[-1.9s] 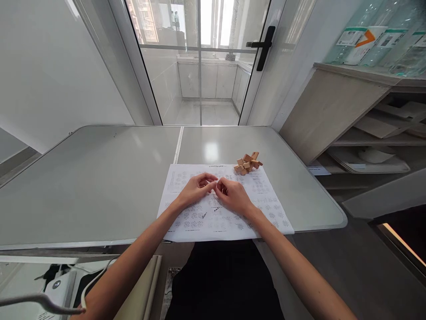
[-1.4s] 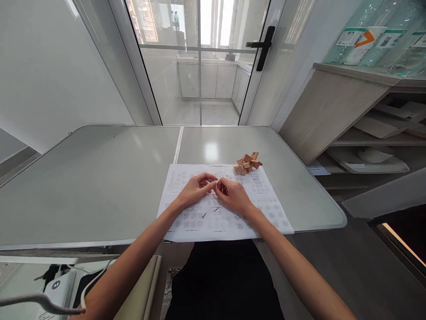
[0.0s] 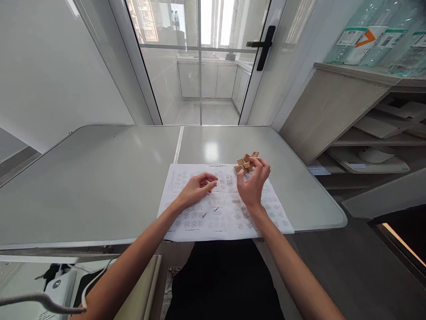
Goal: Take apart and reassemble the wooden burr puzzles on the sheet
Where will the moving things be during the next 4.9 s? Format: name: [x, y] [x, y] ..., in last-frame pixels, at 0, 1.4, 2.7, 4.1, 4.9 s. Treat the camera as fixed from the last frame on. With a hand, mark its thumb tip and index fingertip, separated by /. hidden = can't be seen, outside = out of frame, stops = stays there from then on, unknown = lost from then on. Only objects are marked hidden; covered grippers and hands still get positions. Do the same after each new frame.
notched flat wooden puzzle slat: [251, 159] [251, 159] [251, 161] [219, 168] [214, 171]
left hand: [217, 183]/[218, 182] [217, 183]/[218, 182] [218, 184]/[218, 182] [215, 175]/[217, 173] [215, 178]/[214, 187]
right hand: [244, 172]/[249, 159] [238, 170]/[250, 160] [246, 168]/[256, 152] [221, 183]/[222, 161] [218, 180]/[218, 179]

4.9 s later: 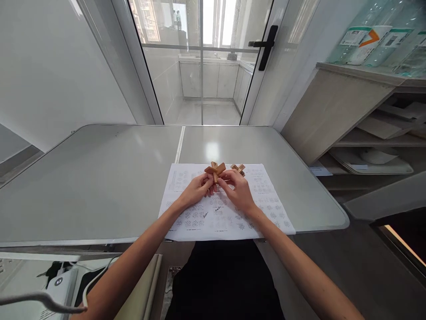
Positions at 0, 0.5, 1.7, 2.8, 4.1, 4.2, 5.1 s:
notched flat wooden puzzle slat: [215, 171] [215, 171] [214, 169] [214, 179] stops
left hand: [216, 178]/[215, 187] [217, 181]/[217, 187] [218, 181]/[218, 169] [211, 175]/[213, 171] [225, 195]/[218, 168] [225, 197]/[220, 169] [226, 200]/[221, 171]

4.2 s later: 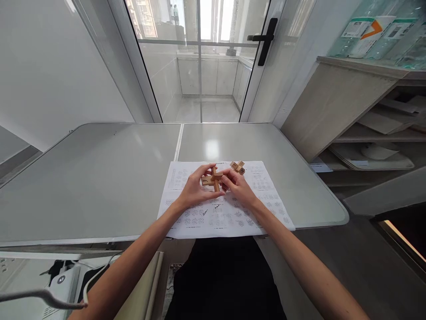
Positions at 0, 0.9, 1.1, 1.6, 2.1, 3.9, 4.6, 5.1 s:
left hand: [225, 195]/[219, 167] [225, 198]/[221, 168] [226, 200]/[221, 170] [225, 199]/[219, 169] [226, 201]/[221, 170] [224, 200]/[220, 168] [223, 198]/[220, 167] [216, 177]/[215, 182]

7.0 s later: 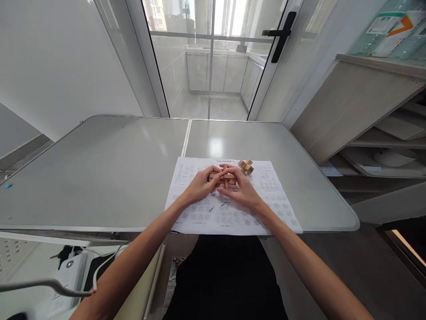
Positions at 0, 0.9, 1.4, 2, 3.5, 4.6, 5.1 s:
notched flat wooden puzzle slat: [222, 180] [221, 177] [222, 177] [222, 176] [220, 178] [217, 170] [219, 177]
notched flat wooden puzzle slat: hidden hidden hidden hidden hidden [220, 169] [225, 182]
left hand: [224, 174]/[224, 178] [223, 173]/[222, 178] [223, 174]/[224, 175] [223, 175]/[223, 175] [227, 181]/[222, 178] [216, 166]/[213, 168] [223, 175]/[220, 177]
right hand: [219, 189]/[221, 176] [224, 180]/[222, 180] [225, 179]/[223, 178] [225, 177]/[225, 177] [230, 174]/[229, 175] [229, 173]/[230, 168] [217, 193]/[222, 162]

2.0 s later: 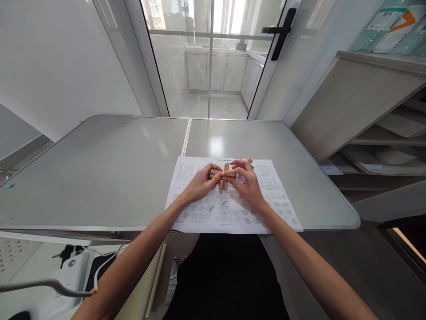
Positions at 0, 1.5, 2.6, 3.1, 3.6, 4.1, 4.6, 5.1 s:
notched flat wooden puzzle slat: [222, 175] [220, 177] [217, 169] [219, 176] [218, 173] [218, 174] stops
notched flat wooden puzzle slat: hidden [229, 184] [230, 183] [230, 186] [226, 176] [225, 175] [226, 179] [222, 174]
notched flat wooden puzzle slat: hidden hidden [220, 168] [225, 181] [228, 180] [229, 180] [230, 182] [232, 180]
left hand: [223, 174]/[223, 174] [227, 180]/[222, 177] [216, 165]/[213, 167] [223, 174]/[220, 176] [221, 169]/[216, 172] [217, 166]/[213, 169] [211, 161]/[208, 172] [223, 179]/[223, 172]
right hand: [225, 176]/[225, 176] [230, 172]/[229, 174] [229, 172]/[230, 167] [217, 192]/[222, 161] [222, 190]/[224, 171] [226, 188]/[227, 171] [222, 190]/[222, 173] [222, 185]/[224, 170]

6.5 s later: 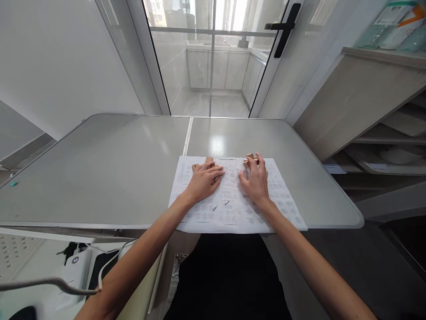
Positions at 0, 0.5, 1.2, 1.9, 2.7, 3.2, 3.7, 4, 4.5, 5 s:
notched flat wooden puzzle slat: [196, 168] [187, 169] [189, 172] stops
notched flat wooden puzzle slat: [209, 161] [198, 159] [197, 163] stops
small blocky wooden burr puzzle: [251, 161] [243, 164] [226, 171] [225, 175] [223, 178] [223, 175] [224, 172] [229, 173] [228, 180] [224, 176]
left hand: [221, 178]/[227, 176] [215, 172]/[219, 169] [229, 177]/[226, 167] [232, 185]/[229, 167] [230, 187]/[230, 170] [233, 185]/[225, 173] [231, 183]/[226, 164] [228, 178]/[231, 164] [234, 196]/[235, 173] [234, 187]/[228, 173]
right hand: [243, 171]/[245, 158] [247, 165]/[243, 161] [233, 171]/[231, 166] [230, 175]/[233, 178] [227, 179]/[229, 176] [230, 177]/[232, 177] [230, 176]/[233, 175] [236, 168]/[235, 170] [232, 170]/[233, 175] [233, 172]/[235, 179]

